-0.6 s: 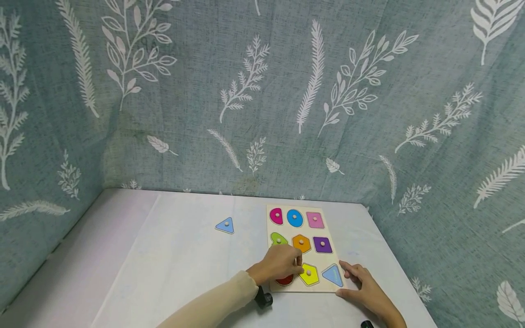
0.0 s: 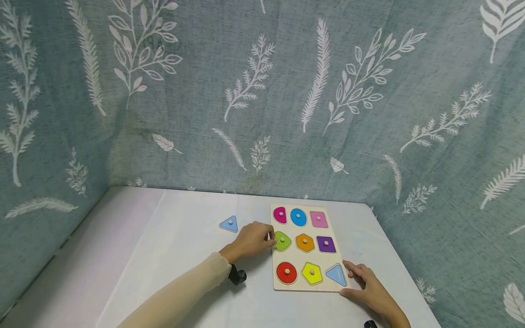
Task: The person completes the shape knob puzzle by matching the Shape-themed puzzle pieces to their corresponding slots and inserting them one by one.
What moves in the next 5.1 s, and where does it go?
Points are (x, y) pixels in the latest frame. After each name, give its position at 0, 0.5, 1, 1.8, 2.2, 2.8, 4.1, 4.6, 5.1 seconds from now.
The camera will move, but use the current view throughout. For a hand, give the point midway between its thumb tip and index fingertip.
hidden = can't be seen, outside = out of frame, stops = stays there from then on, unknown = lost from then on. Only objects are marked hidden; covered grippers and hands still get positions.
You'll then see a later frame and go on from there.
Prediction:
light blue triangle puzzle piece: (230, 224) (230, 224) (230, 224) (231, 224) (231, 224) (231, 224) (238, 229) (249, 234) (258, 239)
left hand: (268, 241) (248, 224) (230, 214) (226, 222) (226, 222) (226, 223) (232, 227) (242, 232) (250, 237)

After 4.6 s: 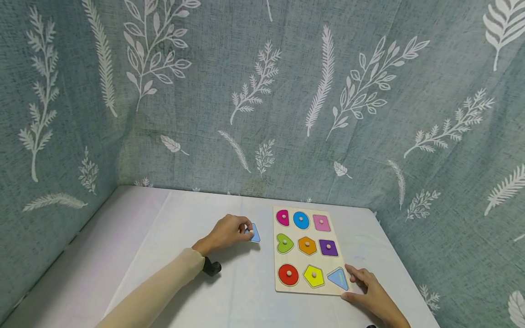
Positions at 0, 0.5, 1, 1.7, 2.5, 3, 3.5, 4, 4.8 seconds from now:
light blue triangle puzzle piece: (253, 234) (261, 239) (271, 245) (292, 254) (306, 263) (315, 268) (324, 272) (334, 276) (341, 278)
left hand: (245, 232) (253, 238) (263, 243) (284, 252) (297, 260) (307, 265) (315, 268) (324, 271) (331, 275)

